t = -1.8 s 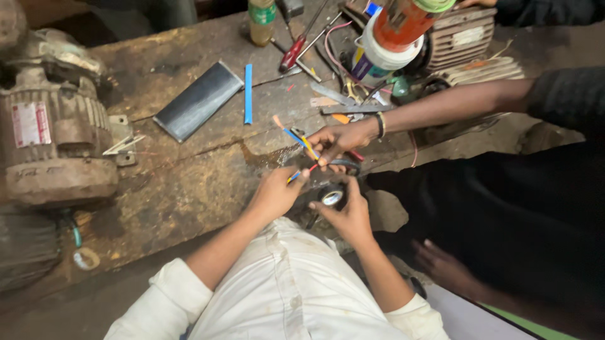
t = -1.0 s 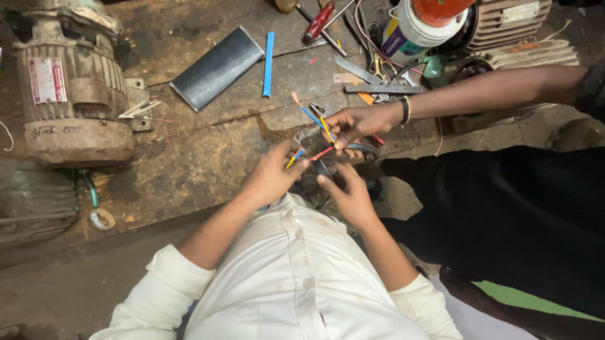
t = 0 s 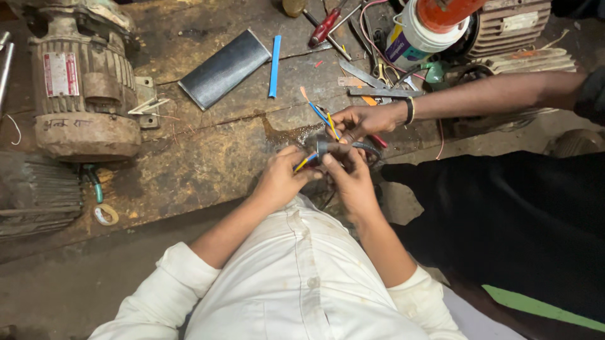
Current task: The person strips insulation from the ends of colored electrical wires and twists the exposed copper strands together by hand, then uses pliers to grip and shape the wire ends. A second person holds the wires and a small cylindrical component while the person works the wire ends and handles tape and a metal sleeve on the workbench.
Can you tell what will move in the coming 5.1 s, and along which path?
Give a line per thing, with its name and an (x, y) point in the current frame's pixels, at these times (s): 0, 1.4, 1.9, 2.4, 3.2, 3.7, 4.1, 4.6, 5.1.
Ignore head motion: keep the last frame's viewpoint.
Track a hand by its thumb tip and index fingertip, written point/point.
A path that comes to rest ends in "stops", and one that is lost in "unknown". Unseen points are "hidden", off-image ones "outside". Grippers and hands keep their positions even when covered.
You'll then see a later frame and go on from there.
black electrical tape roll: (323, 149) (195, 80) (301, 154) (308, 163) (334, 160) (326, 138) (331, 163) (327, 127) (337, 166)
cable with red, yellow and blue wires: (307, 161) hidden (278, 145) (288, 149) (309, 145) (304, 153) (319, 150) (313, 145) (320, 152)
left hand: (316, 170)/(310, 161) (300, 178)/(301, 163) (286, 153)/(286, 138) (295, 158)/(293, 139) (317, 146)/(308, 145) (320, 160)/(312, 153) (324, 150)/(315, 147) (327, 148)/(314, 147) (321, 153)/(319, 147)
right hand: (327, 161)/(328, 151) (183, 88)/(191, 71) (293, 168)/(297, 157) (304, 169)/(307, 164) (324, 160)/(331, 140) (338, 152)/(339, 129) (329, 167)/(326, 154) (339, 143)/(342, 129) (347, 152)/(344, 151)

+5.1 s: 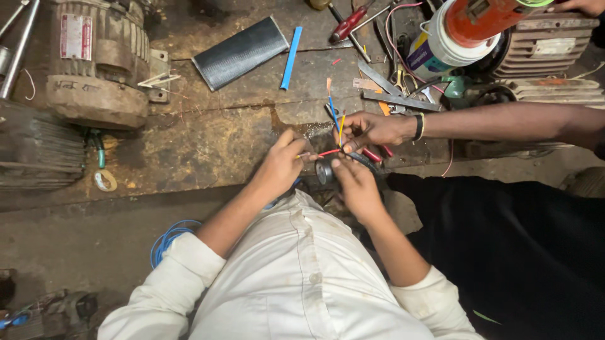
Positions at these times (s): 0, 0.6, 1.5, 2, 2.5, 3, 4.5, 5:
black electrical tape roll: (324, 172) (318, 147) (326, 162) (340, 168) (320, 176) (330, 183) (399, 145) (399, 145)
left hand: (310, 157)/(309, 150) (319, 155)/(314, 152) (317, 155)/(309, 151) (318, 154)/(307, 158) (323, 164)/(313, 156) (322, 163)/(319, 161) (312, 163)/(305, 161) (256, 80)/(239, 66)
right hand: (336, 160)/(334, 159) (322, 170)/(327, 156) (326, 168)/(328, 158) (335, 168)/(334, 159) (325, 176)/(331, 163) (332, 178)/(331, 177) (335, 165)/(323, 152) (326, 174)/(327, 160)

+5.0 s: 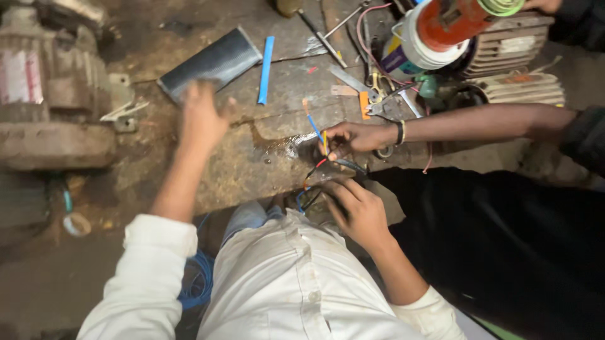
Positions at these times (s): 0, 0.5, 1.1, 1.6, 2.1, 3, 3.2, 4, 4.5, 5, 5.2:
black rubber insulation sheet: (210, 64) (221, 75) (216, 121) (209, 111) (218, 91) (236, 92) (236, 92) (237, 99) (231, 105) (235, 113) (232, 114)
brass-handled scissors: (375, 77) (371, 77) (374, 68) (379, 75) (362, 109) (259, 167) (254, 161) (249, 151) (244, 151) (245, 144) (243, 140)
left hand: (237, 104)/(217, 90) (209, 106)/(187, 81) (202, 128)/(195, 128) (217, 97)/(201, 86) (211, 104)/(180, 78) (231, 118)/(225, 101) (230, 118)/(226, 100) (229, 114)/(221, 92) (221, 92)/(210, 68) (220, 95)/(209, 73) (213, 85)/(204, 64)
right hand: (325, 199)/(325, 186) (377, 79)/(376, 70) (353, 74)/(368, 69) (363, 84)/(379, 79) (330, 142)/(329, 138) (258, 184)/(253, 193) (248, 175)/(247, 185) (238, 159)/(234, 171) (233, 159)/(236, 173) (230, 155)/(235, 171) (229, 148)/(236, 166)

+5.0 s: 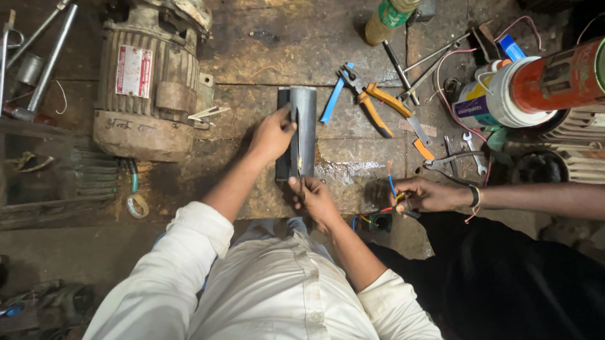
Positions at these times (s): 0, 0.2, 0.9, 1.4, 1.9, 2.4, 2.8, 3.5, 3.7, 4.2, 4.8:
black rubber insulation sheet: (297, 132) (293, 132) (299, 140) (289, 142) stops
brass-handled scissors: (299, 162) (298, 159) (301, 130) (318, 189) (319, 168) (316, 160) (311, 161) stops
narrow black rubber strip: hidden hidden (287, 160) (285, 117) (299, 137) (293, 130) (299, 197) (398, 277) (409, 281) (408, 284) (404, 303)
grey translucent strip offcut: hidden hidden hidden (329, 128) (358, 144) (341, 136) stops
left hand: (295, 121)/(289, 98) (291, 110)/(287, 89) (297, 115)/(294, 93) (288, 124)/(288, 117) (315, 143)/(315, 136) (312, 130)/(310, 127) (309, 208)/(311, 200) (388, 271)/(382, 270) (404, 283)/(404, 280) (409, 293)/(406, 285) (398, 310)/(398, 302)
right hand: (292, 179)/(292, 194) (294, 174)/(295, 190) (291, 147)/(292, 158) (308, 220)/(311, 221) (307, 199)/(303, 200) (301, 181)/(299, 193) (320, 223)/(322, 207) (408, 298)/(419, 288) (412, 295)/(418, 285) (404, 293)/(412, 278) (407, 304)/(416, 299)

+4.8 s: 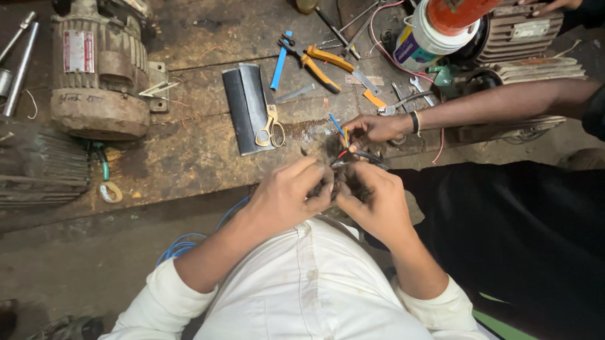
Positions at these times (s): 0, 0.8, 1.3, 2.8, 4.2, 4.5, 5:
cable with red, yellow and blue wires: (336, 161) (336, 161) (336, 161) (308, 166) stops
narrow black rubber strip: (335, 184) (348, 187) (310, 184) (308, 166) (323, 154) (316, 151) (320, 150)
left hand: (328, 189)/(324, 179) (343, 198)/(342, 182) (312, 190)/(309, 185) (300, 159)/(301, 154) (304, 164)/(305, 157) (310, 173)/(306, 160) (310, 169)/(309, 161)
right hand: (342, 189)/(348, 181) (351, 189)/(348, 189) (347, 204)/(353, 190) (307, 166)/(309, 168) (324, 150)/(318, 140) (315, 146)/(321, 143) (317, 151)/(318, 140)

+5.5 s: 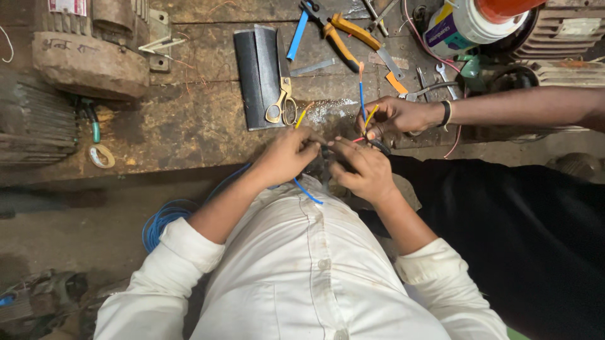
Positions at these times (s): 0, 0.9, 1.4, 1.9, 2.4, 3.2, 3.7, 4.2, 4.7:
narrow black rubber strip: (327, 153) (331, 133) (332, 165) (331, 130) (328, 147) (331, 155) (326, 119) (328, 161) (342, 124)
left hand: (314, 149)/(315, 145) (320, 156)/(318, 144) (324, 151)/(329, 147) (322, 157)/(324, 142) (324, 148)/(326, 143) (328, 148)/(331, 142) (326, 154)/(326, 144) (324, 150)/(325, 142) (333, 155)/(337, 141)
right hand: (335, 164)/(333, 163) (335, 129)/(339, 126) (339, 156)/(331, 140) (337, 128)/(339, 124) (336, 159)/(330, 147) (339, 156)/(336, 140) (336, 127)/(338, 121) (335, 159)/(332, 151) (338, 126)/(344, 113)

